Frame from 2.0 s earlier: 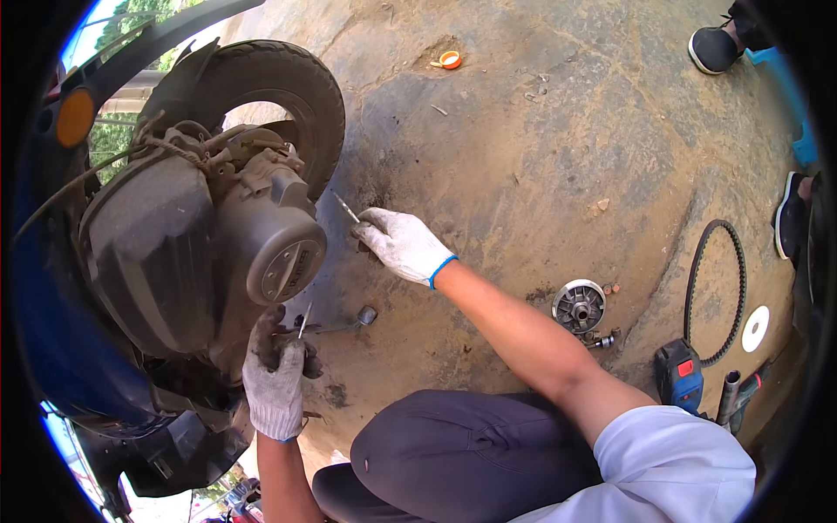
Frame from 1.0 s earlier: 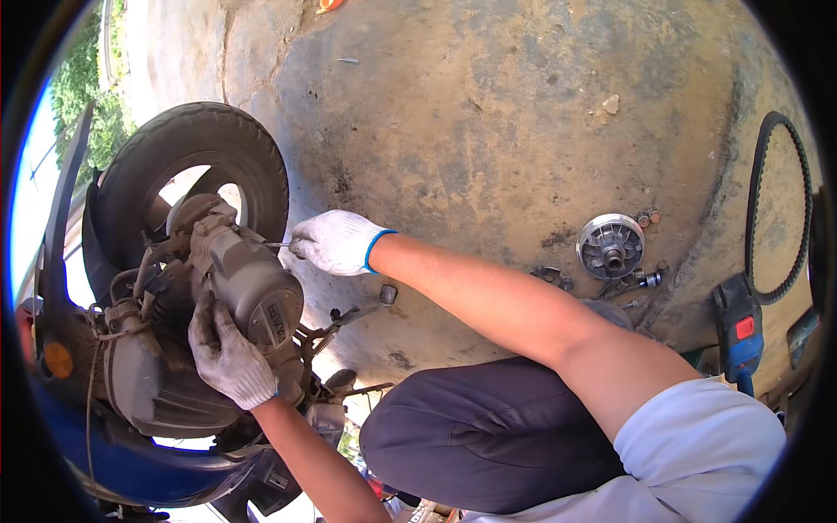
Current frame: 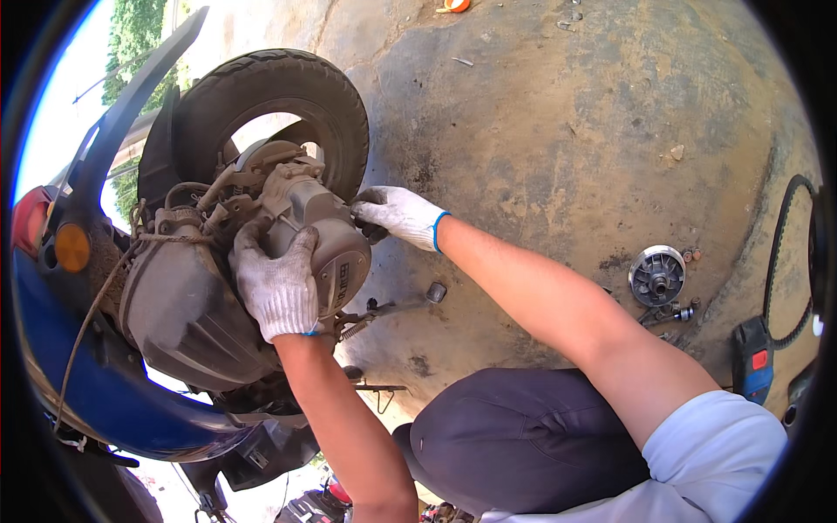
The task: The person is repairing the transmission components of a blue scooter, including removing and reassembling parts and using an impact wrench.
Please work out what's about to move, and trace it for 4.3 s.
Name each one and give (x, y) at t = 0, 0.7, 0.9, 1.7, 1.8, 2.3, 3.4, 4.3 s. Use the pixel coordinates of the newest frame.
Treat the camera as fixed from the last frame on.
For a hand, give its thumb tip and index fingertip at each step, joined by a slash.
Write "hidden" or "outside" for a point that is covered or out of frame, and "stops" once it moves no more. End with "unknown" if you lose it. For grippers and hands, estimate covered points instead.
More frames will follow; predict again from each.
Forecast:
long steel bolt: hidden hidden (483, 388) (483, 388) (483, 388) (466, 416) (458, 347) (461, 350)
left hand: (303, 233)/(264, 222) (429, 359)/(424, 342) (396, 405)/(394, 401) (496, 381)/(493, 378) (495, 382)/(493, 380) (480, 404)/(478, 399) (466, 357)/(467, 345) (470, 358)/(471, 347)
right hand: (357, 204)/(353, 214) (440, 225)/(439, 234) (436, 280)/(446, 286) (473, 377)/(476, 358) (487, 381)/(485, 367) (489, 372)/(487, 365) (358, 224)/(361, 227) (342, 187)/(348, 189)

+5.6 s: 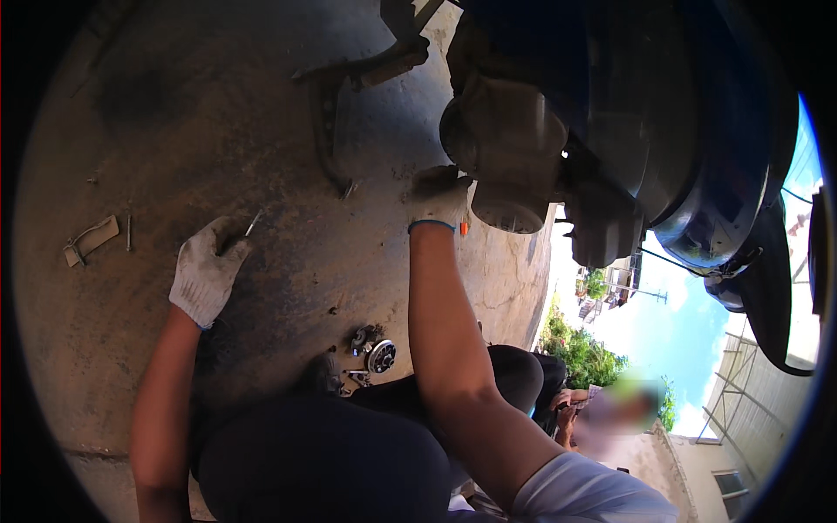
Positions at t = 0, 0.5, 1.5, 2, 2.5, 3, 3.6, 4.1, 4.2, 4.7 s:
long steel bolt: (252, 224) (471, 215) hidden hidden hidden hidden hidden hidden hidden hidden
left hand: (257, 234)/(252, 215) (432, 236)/(453, 218) (614, 242)/(587, 212) (622, 262)/(606, 208) (633, 265)/(608, 210) (632, 269)/(606, 211) (598, 254)/(585, 212) (199, 189)/(183, 175) (152, 226)/(137, 210) (134, 224)/(122, 214)
right hand: (479, 174)/(466, 174) (479, 229)/(456, 212) (559, 255)/(556, 235) (602, 238)/(601, 222) (632, 267)/(636, 253) (651, 294)/(659, 281) (562, 270)/(574, 254) (463, 315)/(459, 260) (433, 324)/(428, 271) (417, 301)/(419, 259)

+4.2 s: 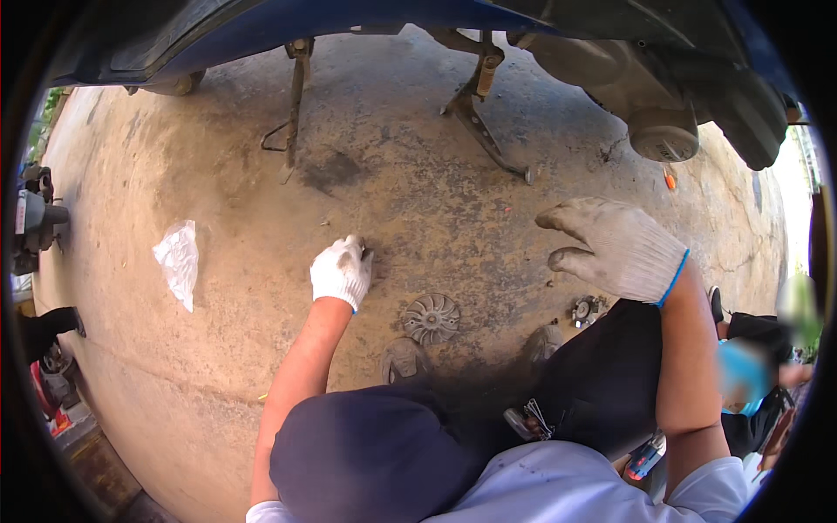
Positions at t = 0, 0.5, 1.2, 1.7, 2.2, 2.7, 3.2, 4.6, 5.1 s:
large steel socket: (678, 416) (678, 416) (678, 416) (678, 416) (678, 416) (678, 416) (678, 416) (671, 405) (546, 353)
long steel bolt: (361, 249) (361, 249) (576, 105) hidden hidden hidden hidden hidden hidden
left hand: (369, 252)/(355, 246) (357, 259)/(346, 255) (553, 113)/(543, 116) (557, 30)/(529, 13) (548, 8)/(513, 10) (539, 14)/(495, 1) (547, 107)/(489, 76) (524, 195)/(518, 192) (541, 223)/(539, 217)
right hand: (561, 257)/(550, 217) (533, 237)/(537, 209) (615, 172)/(602, 125) (584, 209)/(569, 187) (572, 259)/(559, 248) (579, 249)/(566, 240) (575, 254)/(559, 246) (662, 423)/(661, 426) (550, 367)/(559, 363)

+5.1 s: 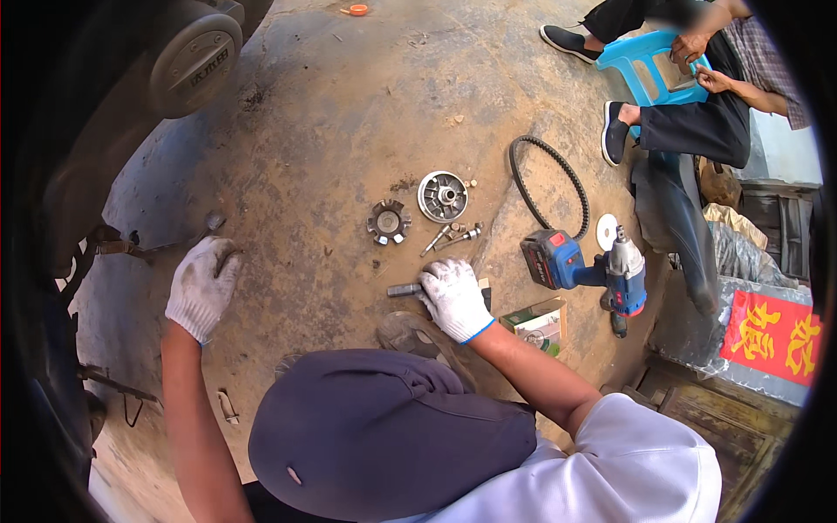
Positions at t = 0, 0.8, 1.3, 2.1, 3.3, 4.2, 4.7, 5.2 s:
blue and red cordless impact wrench: (595, 272) (595, 272) (590, 264) (249, 291) hidden (42, 314) outside outside
long thin socket with chrome adapter: (459, 238) (450, 239) (312, 211) (124, 214) (49, 255) (50, 260) (240, 58) (225, 24)
left hand: (228, 263)/(228, 254) (409, 285)/(399, 251) (293, 194)/(305, 186) (99, 225)/(116, 210) (46, 261)/(64, 252) (44, 275)/(58, 256) (237, 72)/(243, 72) (190, 96)/(167, 28)
right hand: (423, 294)/(427, 280) (452, 259)/(453, 248) (568, 310)/(586, 286) (327, 258)/(286, 230) (117, 337)/(117, 282) (122, 324)/(112, 279) (271, 175)/(267, 142) (245, 121)/(255, 88)

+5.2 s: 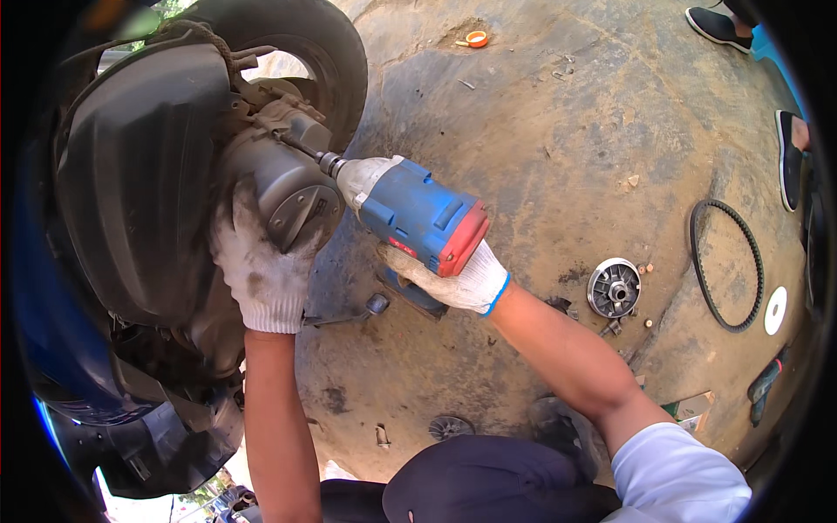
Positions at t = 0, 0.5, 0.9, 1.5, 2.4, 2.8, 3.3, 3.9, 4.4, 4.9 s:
blue and red cordless impact wrench: (412, 222) (382, 242) (371, 237) (373, 226) (410, 247) (416, 253) (405, 242) (417, 247) (458, 311) (319, 308)
long thin socket with chrome adapter: (309, 152) (298, 151) (293, 149) (296, 141) (345, 181) (352, 183) (341, 174) (356, 188) (325, 210) hidden
left hand: (313, 225)/(243, 173) (314, 219)/(245, 178) (319, 219)/(246, 179) (311, 220)/(243, 176) (293, 221)/(234, 172) (294, 220)/(237, 172) (303, 223)/(240, 173) (321, 226)/(264, 192) (310, 307)/(317, 283) (234, 248)/(259, 245)
right hand: (381, 262)/(382, 213) (413, 209)/(378, 210) (398, 201)/(364, 203) (383, 234)/(375, 196) (385, 277)/(387, 246) (380, 270)/(376, 255) (374, 272)/(382, 235) (396, 261)/(396, 228) (400, 333)/(391, 285) (326, 341)/(306, 319)

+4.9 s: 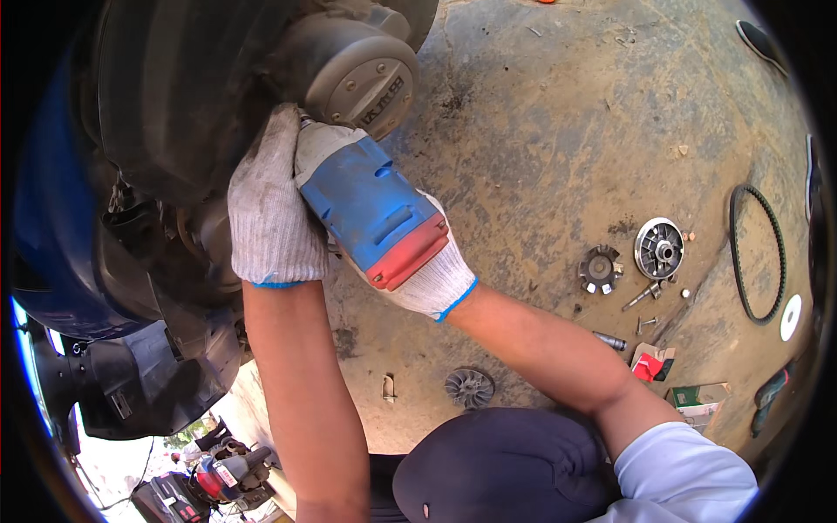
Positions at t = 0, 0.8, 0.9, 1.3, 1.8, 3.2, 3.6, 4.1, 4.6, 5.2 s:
blue and red cordless impact wrench: (369, 203) (367, 177) (379, 187) (530, 288) (536, 295) (413, 389) (548, 286) (463, 313) (446, 259) (430, 254)
long thin socket with chrome adapter: hidden hidden hidden (354, 212) (419, 242) (330, 322) (459, 178) (365, 200) (380, 163) (364, 160)
beige strip bracket with bolt: (388, 387) (388, 387) (388, 387) (388, 387) hidden (345, 326) (377, 329) (385, 336) (393, 336) (399, 333)
left hand: (286, 111)/(314, 118) (281, 91)/(317, 88) (270, 109)/(305, 102) (341, 242)/(370, 221) (419, 334)/(421, 308) (373, 338)/(379, 315) (394, 339)/(398, 325) (397, 349)/(401, 337) (402, 352)/(400, 339) (407, 350)/(404, 338)
right hand: (369, 244)/(350, 215) (355, 223)/(344, 171) (366, 249)/(354, 194) (478, 290)/(457, 245) (504, 294)/(478, 279) (359, 364)/(377, 325) (554, 320)/(577, 286) (446, 271)/(438, 243) (447, 210)/(426, 197) (430, 203)/(417, 198)

